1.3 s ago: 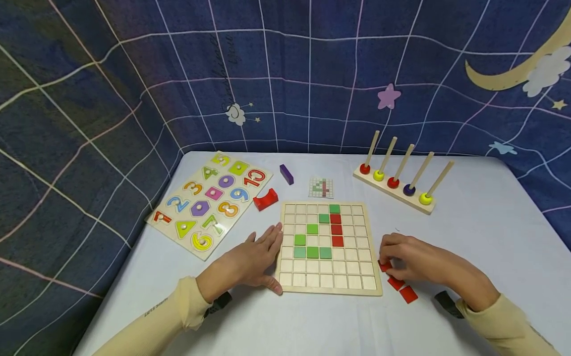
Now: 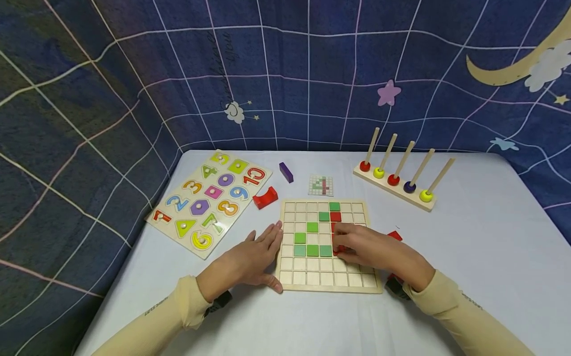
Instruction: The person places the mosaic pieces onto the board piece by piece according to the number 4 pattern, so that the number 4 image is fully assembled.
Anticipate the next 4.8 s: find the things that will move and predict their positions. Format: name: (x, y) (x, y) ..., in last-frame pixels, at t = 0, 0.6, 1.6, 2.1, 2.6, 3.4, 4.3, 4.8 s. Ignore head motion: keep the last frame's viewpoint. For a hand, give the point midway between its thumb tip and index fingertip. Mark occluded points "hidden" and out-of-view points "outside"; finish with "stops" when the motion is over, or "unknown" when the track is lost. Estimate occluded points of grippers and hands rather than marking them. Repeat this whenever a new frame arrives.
red square mosaic tile: (394, 236) (394, 236) (396, 238) (394, 239) (376, 249) hidden (340, 264) (340, 264)
right hand: (332, 255) (334, 257) (383, 246) (387, 243) (369, 252) (331, 268) (345, 264) (378, 279)

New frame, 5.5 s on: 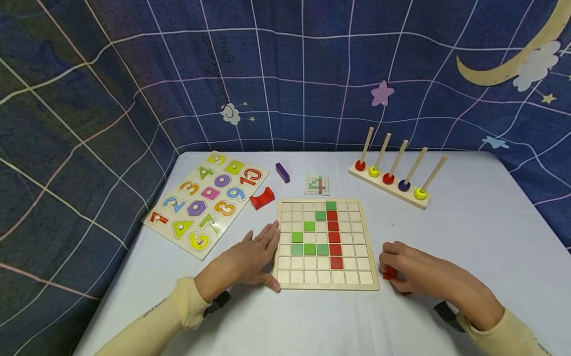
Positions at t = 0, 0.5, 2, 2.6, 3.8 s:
red square mosaic tile: (389, 273) (359, 279) (338, 277) stops
red square mosaic tile: hidden hidden hidden (405, 287) (351, 252)
right hand: (380, 280) (353, 281) (366, 282) (395, 293) (347, 255)

